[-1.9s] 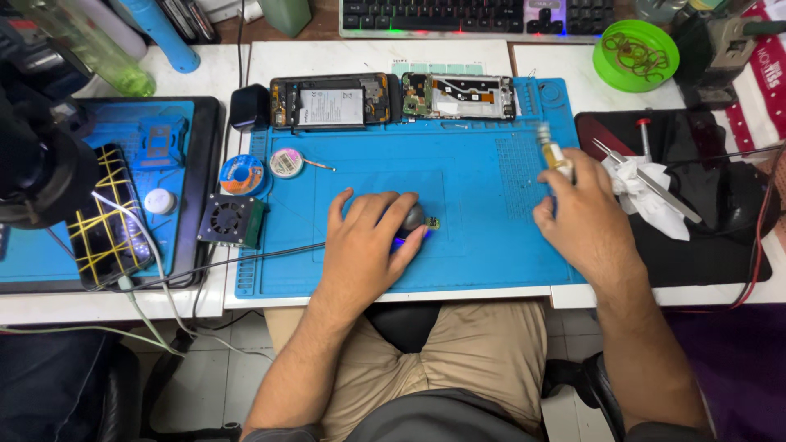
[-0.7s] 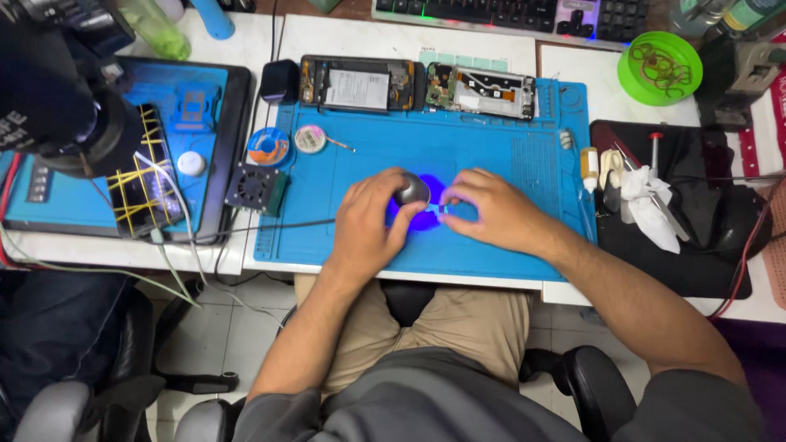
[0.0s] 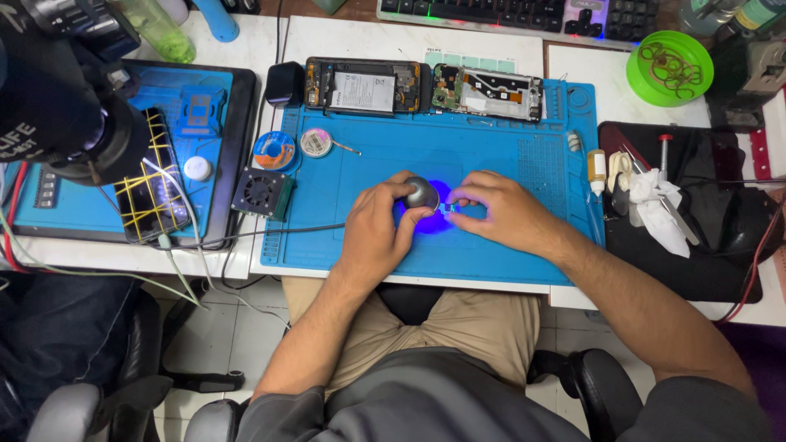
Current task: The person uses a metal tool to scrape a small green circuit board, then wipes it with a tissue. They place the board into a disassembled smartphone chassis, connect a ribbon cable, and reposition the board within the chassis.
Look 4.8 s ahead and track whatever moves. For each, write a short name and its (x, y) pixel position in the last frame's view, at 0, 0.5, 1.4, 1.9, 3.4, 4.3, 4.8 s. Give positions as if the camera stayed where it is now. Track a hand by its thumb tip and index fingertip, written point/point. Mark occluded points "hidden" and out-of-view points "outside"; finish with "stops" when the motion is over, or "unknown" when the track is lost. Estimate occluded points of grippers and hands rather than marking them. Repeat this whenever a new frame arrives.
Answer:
small green circuit board: (447, 209) (447, 209) (444, 212) (444, 211) (538, 191) (524, 194) (499, 167)
gray dome-shaped UV lamp: (420, 195) (422, 197) (423, 200) (422, 200) (337, 166) stops
left hand: (428, 211)/(407, 190) (431, 214)/(416, 192) (435, 217)/(420, 194) (434, 218)/(420, 195) (510, 195)/(509, 171) (492, 202)/(505, 178) (480, 156)/(489, 152)
right hand: (451, 221)/(452, 202) (451, 222)/(451, 203) (450, 224)/(450, 204) (449, 224)/(450, 206) (551, 216)/(568, 182) (529, 218)/(531, 192) (511, 189)/(506, 161)

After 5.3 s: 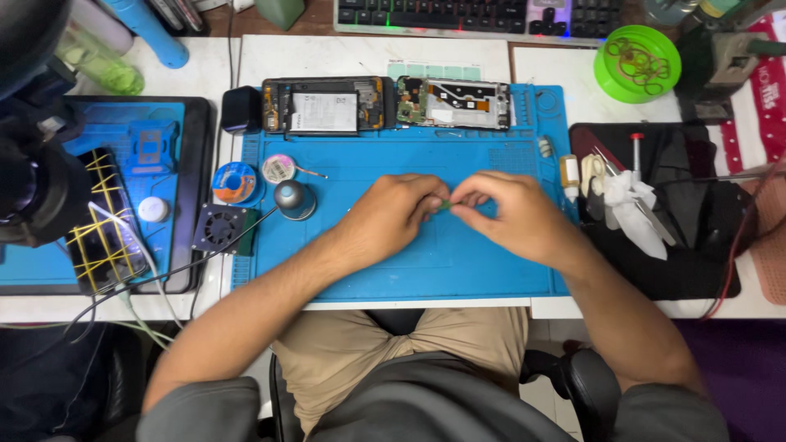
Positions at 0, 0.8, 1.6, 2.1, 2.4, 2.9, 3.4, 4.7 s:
small green circuit board: (446, 205) (429, 228) hidden hidden hidden hidden hidden hidden
smartphone chassis with motherboard and ribbon cable: (453, 104) (451, 104) (455, 187) (461, 197) (459, 196) (460, 201) (462, 199) (465, 205)
left hand: (440, 206)/(445, 200) (429, 198)/(436, 193) (436, 201)/(444, 153) (440, 214)/(446, 149) (440, 212)/(445, 146) (441, 216)/(447, 150) (441, 216)/(448, 149) (443, 224)/(453, 159)
right hand: (456, 215)/(454, 199) (469, 140)/(466, 70) (482, 166)/(481, 110) (489, 173)/(484, 121) (490, 175)/(483, 122) (488, 175)/(479, 127) (487, 178)/(481, 128) (495, 193)/(489, 133)

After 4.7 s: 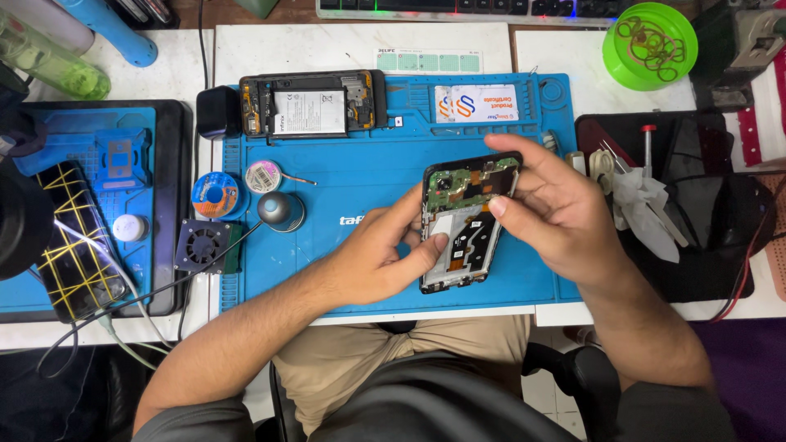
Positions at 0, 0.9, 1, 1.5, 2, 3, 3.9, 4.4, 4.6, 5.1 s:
small green circuit board: hidden hidden hidden hidden hidden hidden hidden (432, 246) (434, 225) (536, 192)
smartphone chassis with motherboard and ribbon cable: (464, 221) (484, 220) (486, 230) (496, 250) (495, 255) (474, 221) (482, 168) (343, 109) (379, 106) (385, 107)
left hand: (441, 241)/(450, 170) (480, 240)/(460, 191) (484, 246)/(463, 199) (490, 266)/(467, 218) (490, 269)/(465, 221) (485, 235)/(455, 201) (462, 214)/(468, 154) (345, 145)/(326, 46) (386, 151)/(357, 37) (399, 165)/(379, 75)
right hand: (497, 207)/(490, 141) (505, 244)/(540, 164) (504, 253)/(545, 177) (506, 267)/(547, 207) (506, 269)/(546, 217) (505, 237)/(517, 171) (520, 142)/(523, 78) (434, 263)/(422, 238) (433, 243)/(431, 223) (571, 188)/(552, 171)

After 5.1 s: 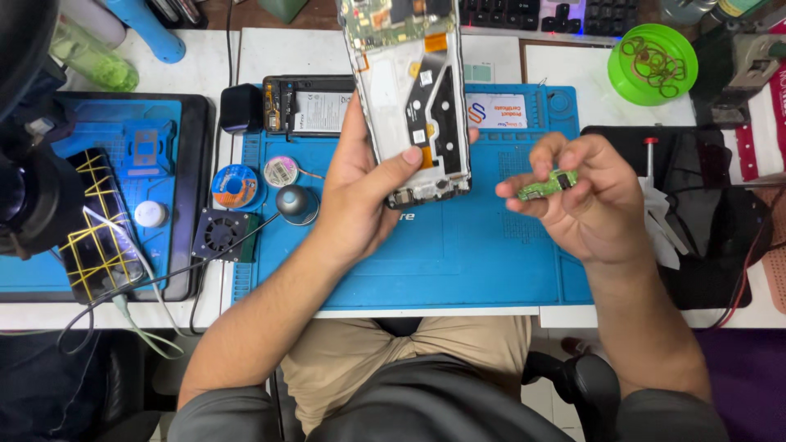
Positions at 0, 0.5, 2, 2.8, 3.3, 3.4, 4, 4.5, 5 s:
small green circuit board: (547, 187) (512, 191) (540, 126) (424, 174) (408, 177) (408, 177) (394, 182) (388, 175) (385, 178)
smartphone chassis with motherboard and ribbon cable: (409, 95) (414, 95) (414, 196) (428, 238) stops
phone battery with white label: (319, 112) (319, 112) (319, 112) (319, 112) (314, 114) (317, 116) (484, 123) (488, 134) (488, 134)
left hand: (418, 153)/(402, 68) (428, 161)/(408, 80) (402, 212)/(393, 168) (419, 193)/(417, 178) (402, 189)/(400, 176) (400, 189)/(399, 176) (379, 184)/(382, 183) (370, 187)/(376, 179) (361, 172)/(367, 155)
right hand: (581, 183)/(562, 167) (537, 196)/(533, 179) (556, 134)/(556, 114) (447, 177)/(437, 155) (329, 150)/(303, 80) (327, 142)/(302, 72) (485, 161)/(488, 96) (392, 112)/(384, 102) (330, 102)/(316, 96)

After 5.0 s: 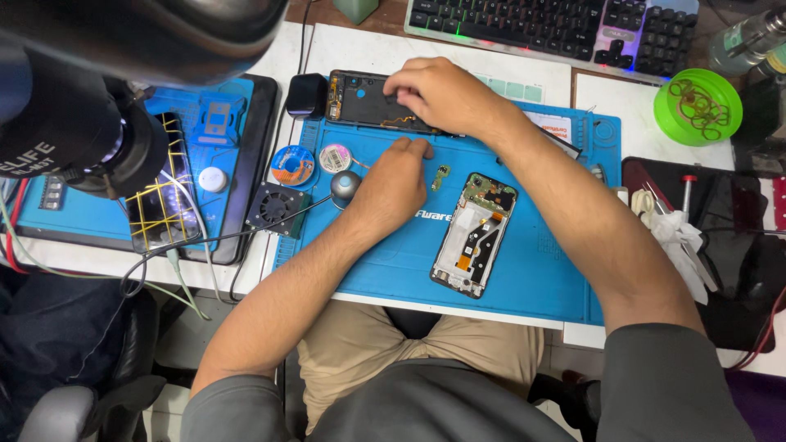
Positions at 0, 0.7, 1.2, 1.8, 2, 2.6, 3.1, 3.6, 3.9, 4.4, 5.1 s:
small green circuit board: (440, 178) (444, 178) (448, 178) (499, 172) (494, 187) (516, 200) (510, 193) (506, 185) (505, 187) (509, 186) (512, 188)
left hand: (418, 168)/(427, 154) (517, 200)/(525, 178) (449, 192)/(454, 162) (495, 190)/(482, 183) (504, 196)/(517, 188) (504, 203)/(516, 193) (509, 205)/(515, 187) (506, 195)/(510, 179) (502, 195)/(508, 180) (504, 195)/(510, 178) (508, 199)/(518, 174)
right hand: (402, 100)/(390, 92) (531, 194)/(525, 171) (548, 185)/(547, 175) (541, 197)/(544, 188) (542, 197)/(546, 189) (534, 202)/(546, 193) (528, 197)/(536, 185) (522, 198)/(524, 187) (526, 198)/(519, 186) (521, 203)/(521, 189) (527, 198)/(527, 184)

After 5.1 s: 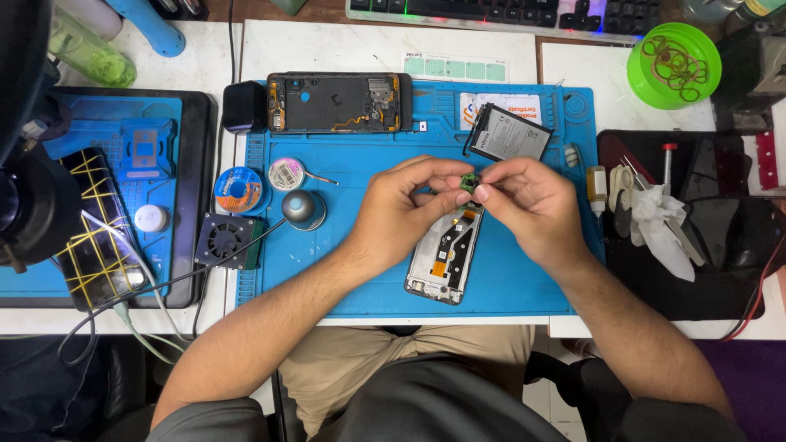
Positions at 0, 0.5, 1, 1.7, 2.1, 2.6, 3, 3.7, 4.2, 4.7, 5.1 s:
small green circuit board: (468, 183) (469, 182) (475, 184) (477, 189) (479, 186) (476, 193) (478, 189) (478, 192) (474, 194) (468, 189) (480, 200)
left hand: (463, 198)/(471, 170) (464, 199)/(475, 168) (468, 200)/(481, 169) (468, 200)/(483, 177) (467, 204)/(482, 167) (461, 203)/(472, 181) (458, 205)/(473, 170) (467, 215)/(484, 173) (474, 212)/(491, 180) (474, 205)/(478, 181) (472, 208)/(484, 187)
right hand: (485, 192)/(484, 177) (485, 193)/(479, 179) (493, 185)/(492, 168) (492, 193)/(497, 169) (492, 191)/(490, 171) (490, 196)/(491, 180) (486, 200)/(501, 178) (487, 202)/(499, 186) (493, 197)/(503, 166) (491, 196)/(508, 170) (492, 205)/(521, 192)

